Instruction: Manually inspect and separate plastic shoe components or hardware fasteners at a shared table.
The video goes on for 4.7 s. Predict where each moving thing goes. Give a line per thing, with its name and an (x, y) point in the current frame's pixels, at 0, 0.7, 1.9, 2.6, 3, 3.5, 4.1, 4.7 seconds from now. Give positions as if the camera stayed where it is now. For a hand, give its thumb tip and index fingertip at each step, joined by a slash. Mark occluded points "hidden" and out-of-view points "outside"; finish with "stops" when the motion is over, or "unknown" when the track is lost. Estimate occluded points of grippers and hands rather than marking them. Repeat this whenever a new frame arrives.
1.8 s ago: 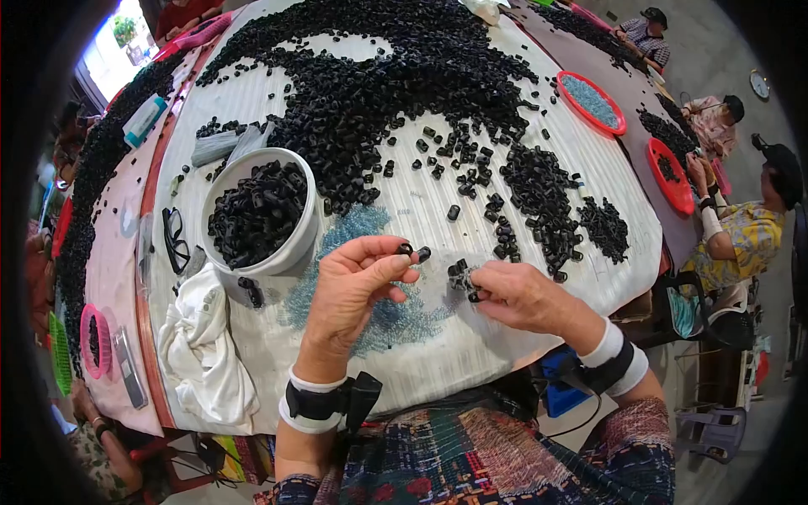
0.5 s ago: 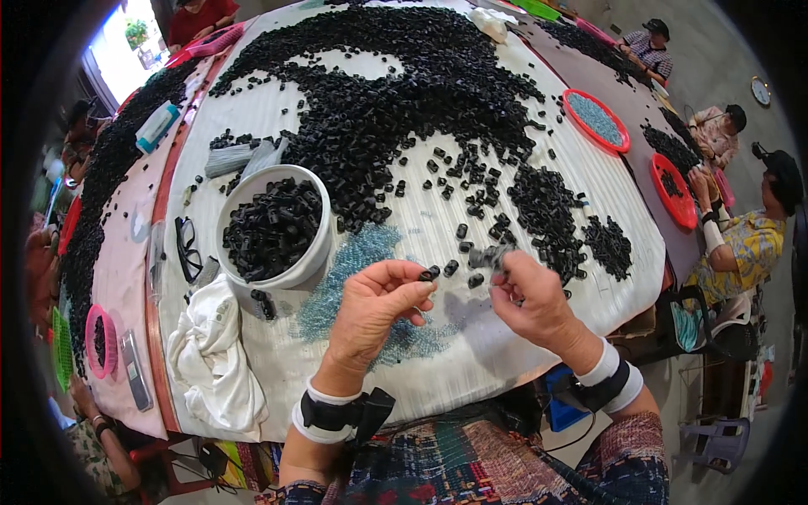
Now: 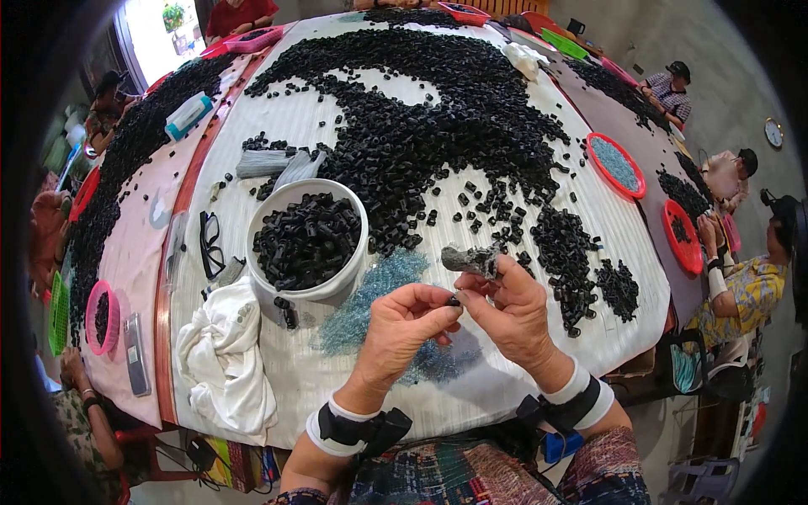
grey worn hand tool: (470, 260) (467, 287) (469, 276) (461, 286) (460, 285) (491, 201) (476, 274) (474, 239)
small black plastic cap: (453, 300) (457, 300) (453, 297) (451, 300) (449, 300) (443, 294) (446, 292) (440, 289)
right hand: (461, 294)/(467, 268) (477, 306)/(479, 296) (470, 297)/(478, 293) (474, 307)/(471, 296) (470, 306)/(471, 298) (492, 238)/(494, 212) (490, 302)/(484, 282) (493, 254)/(484, 245)

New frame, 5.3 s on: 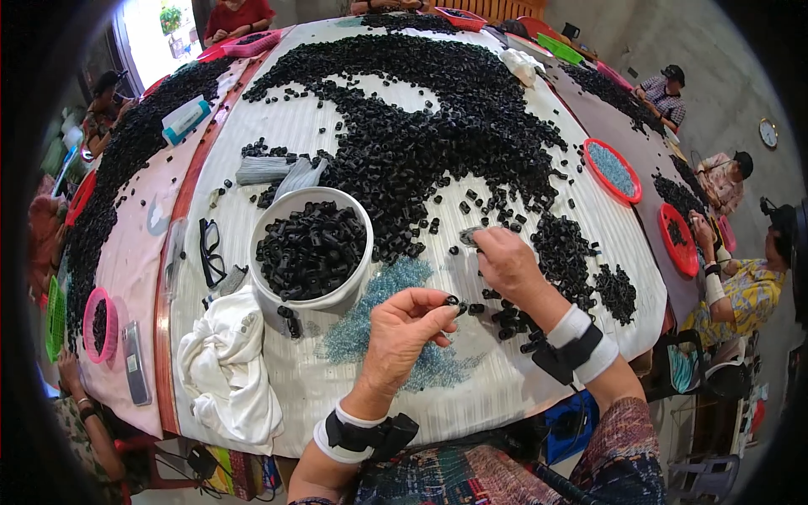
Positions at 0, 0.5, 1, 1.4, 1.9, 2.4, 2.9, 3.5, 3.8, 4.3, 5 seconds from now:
grey worn hand tool: (470, 236) (470, 275) (464, 283) (458, 287) (453, 290) (449, 288) (458, 290) (469, 276) (498, 245) (448, 285) (441, 279)
small black plastic cap: (452, 300) (453, 299) (451, 301) (451, 301) (451, 304) (447, 307) (457, 311) (450, 296) (354, 258) hidden hidden
left hand: (450, 309)/(446, 299) (450, 309)/(448, 298) (451, 313)/(446, 300) (449, 310)/(447, 302) (444, 310)/(445, 305) (438, 308)/(442, 306) (443, 307)/(448, 307) (441, 305)/(445, 298) (347, 261)/(347, 262) (333, 257)/(341, 241) (425, 292)/(426, 288)
right hand: (485, 252)/(478, 244) (471, 297)/(479, 286) (472, 302)/(478, 292) (469, 306)/(469, 297) (463, 310)/(465, 296) (441, 327)/(456, 304) (456, 318)/(469, 305) (469, 311)/(483, 294) (504, 265)/(507, 254) (467, 311)/(461, 292) (460, 309)/(452, 292)

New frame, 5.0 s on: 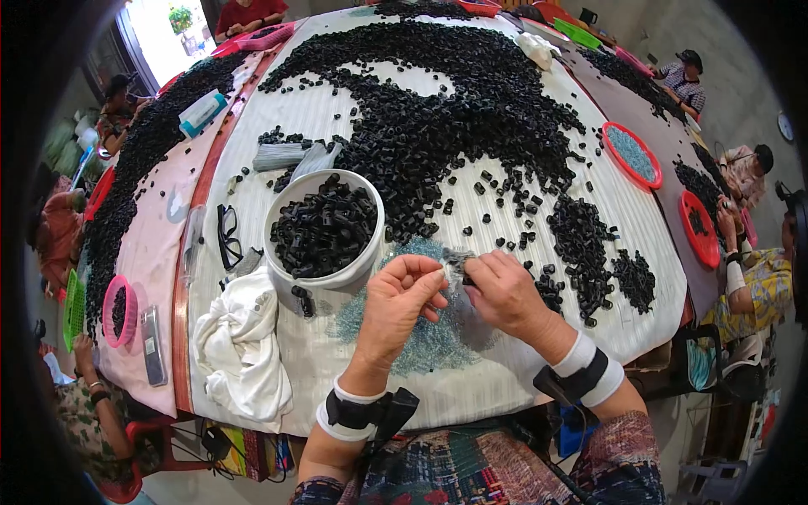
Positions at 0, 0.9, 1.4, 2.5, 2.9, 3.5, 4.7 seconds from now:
grey worn hand tool: (456, 259) (466, 265) (486, 230) (482, 255) (491, 247) (493, 238) (478, 257)
small black plastic cap: hidden (448, 269) (458, 275) (463, 281) (464, 276) (455, 274) (463, 280)
left hand: (438, 271)/(439, 267) (442, 276)/(444, 265) (452, 283)/(454, 271) (461, 287)/(461, 276) (461, 286)/(461, 273) (455, 283)/(455, 270) (463, 289)/(460, 277)
right hand: (474, 290)/(467, 272) (477, 287)/(475, 273) (479, 264)/(481, 238) (476, 276)/(482, 267) (497, 266)/(492, 254) (506, 253)/(501, 245) (474, 274)/(488, 267)

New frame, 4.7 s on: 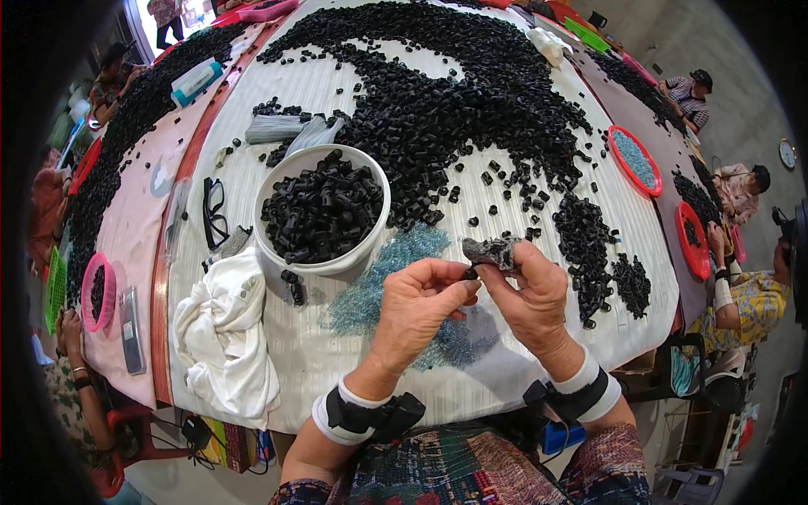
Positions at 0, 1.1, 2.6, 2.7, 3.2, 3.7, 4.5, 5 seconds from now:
grey worn hand tool: (487, 251) (471, 265) (488, 270) (481, 273) (522, 229) (491, 249) (498, 250) (485, 261)
small black plastic cap: (470, 274) (467, 282) (483, 290) (482, 297) (352, 206) hidden hidden hidden
left hand: (469, 284)/(466, 271) (466, 283)/(466, 279) (472, 286)/(477, 291) (476, 292)/(479, 296) (331, 208)/(368, 219) (311, 208)/(364, 199) (465, 284)/(470, 266) (467, 292)/(471, 268)
right hand: (481, 269)/(497, 262) (487, 286)/(486, 272) (481, 293)/(500, 287) (481, 299)/(497, 287) (528, 252)/(529, 238) (512, 271)/(503, 256) (499, 294)/(505, 273) (492, 296)/(495, 274)

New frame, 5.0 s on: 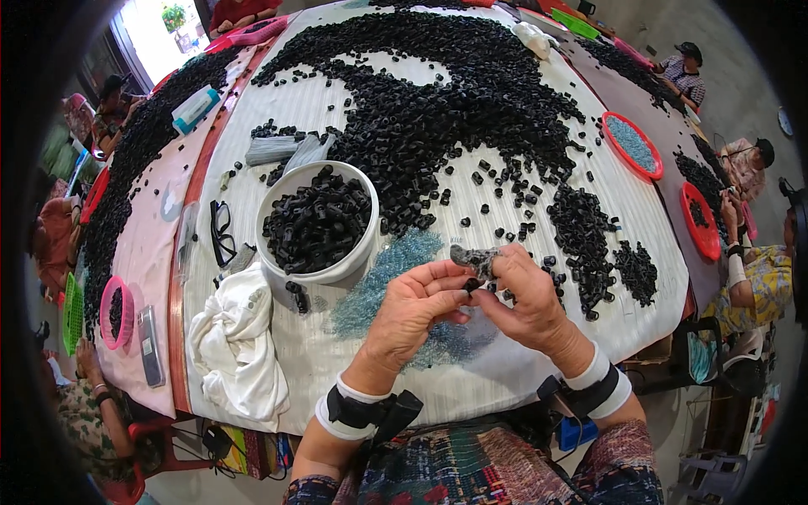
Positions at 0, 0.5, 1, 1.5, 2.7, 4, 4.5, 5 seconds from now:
grey worn hand tool: (475, 259) (476, 253) (493, 244) (519, 244) (467, 283) (482, 260) (488, 262) (515, 235)
small black plastic cap: (471, 285) (473, 283) (478, 277) (444, 261) (447, 261) (465, 277) (468, 275) (460, 269)
left hand: (460, 291)/(464, 267) (466, 289)/(469, 273) (470, 285)/(475, 277) (439, 267)/(439, 259) (440, 267)/(443, 259) (462, 285)/(465, 274) (465, 284)/(466, 273) (460, 280)/(458, 269)
right hand: (485, 293)/(485, 271) (483, 289)/(485, 273) (496, 280)/(490, 252) (528, 264)/(531, 255) (477, 300)/(471, 287) (482, 277)/(493, 273) (492, 276)/(494, 274) (519, 257)/(521, 243)

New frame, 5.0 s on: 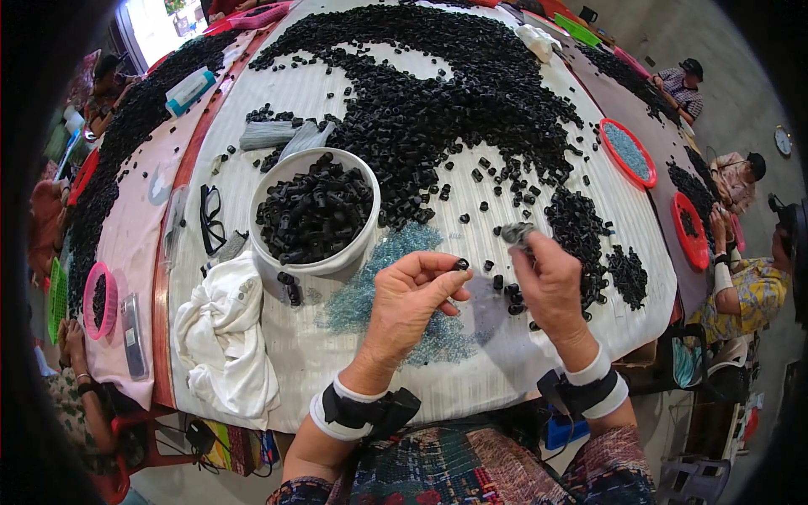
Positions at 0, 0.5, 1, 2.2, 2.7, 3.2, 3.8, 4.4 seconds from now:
grey worn hand tool: (515, 234) (490, 250) (496, 241) (470, 258) (466, 256) (469, 246) (477, 257) (480, 270)
small black plastic cap: (461, 265) (460, 265) (463, 265) (465, 273) (462, 277) (458, 273) (467, 279) (474, 295)
left hand: (461, 275)/(458, 265) (458, 273)/(456, 263) (461, 274)/(460, 266) (461, 276)/(459, 272) (460, 278)/(459, 278) (450, 277)/(455, 275) (454, 268)/(462, 275) (461, 282)/(467, 289)
right hand: (519, 255)/(522, 241) (497, 265)/(498, 261) (501, 259)/(508, 248) (482, 278)/(482, 268) (479, 281)/(478, 274) (458, 297)/(476, 264) (468, 286)/(485, 270) (469, 298)/(489, 287)

